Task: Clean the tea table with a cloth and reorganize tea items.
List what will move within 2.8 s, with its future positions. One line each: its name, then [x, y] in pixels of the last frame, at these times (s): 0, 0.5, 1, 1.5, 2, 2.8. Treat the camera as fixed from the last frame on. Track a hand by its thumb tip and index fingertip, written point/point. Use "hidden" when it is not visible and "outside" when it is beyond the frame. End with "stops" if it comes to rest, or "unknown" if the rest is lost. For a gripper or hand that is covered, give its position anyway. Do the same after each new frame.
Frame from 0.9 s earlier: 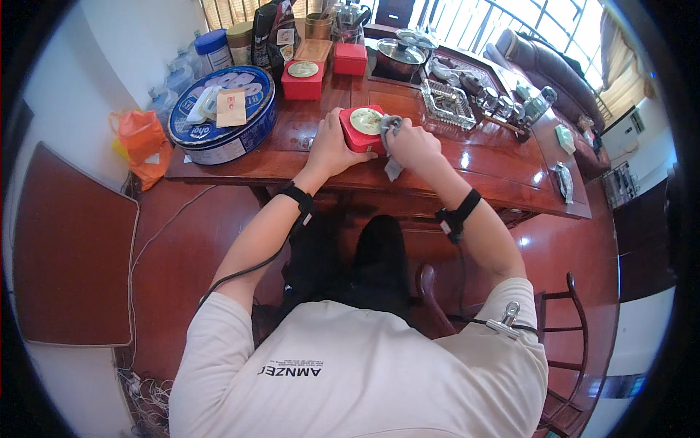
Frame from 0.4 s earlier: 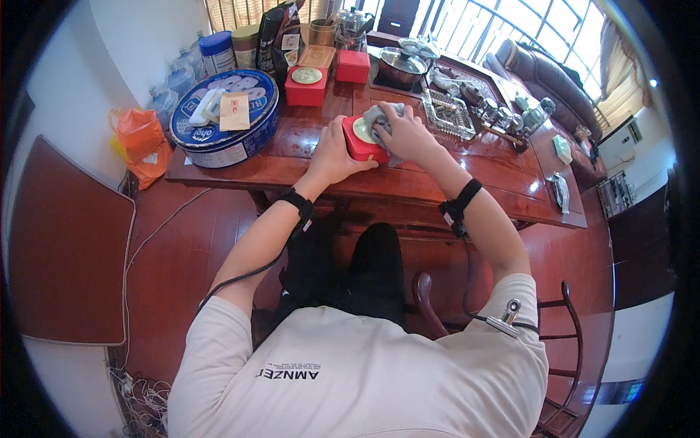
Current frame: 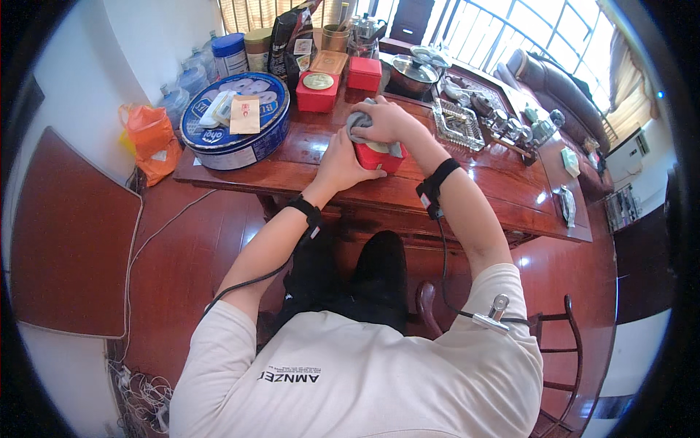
gray cloth: [366, 125] [381, 114] [408, 146] [404, 154] [400, 138] [402, 143]
left hand: [383, 172]/[353, 123] [386, 168]/[358, 118] [387, 188]/[368, 134] [387, 183]/[382, 136] stops
right hand: [355, 132]/[353, 110] [376, 110]/[379, 97] [408, 139]/[416, 124] [407, 146]/[412, 149] [401, 129]/[408, 134] [400, 132]/[409, 143]

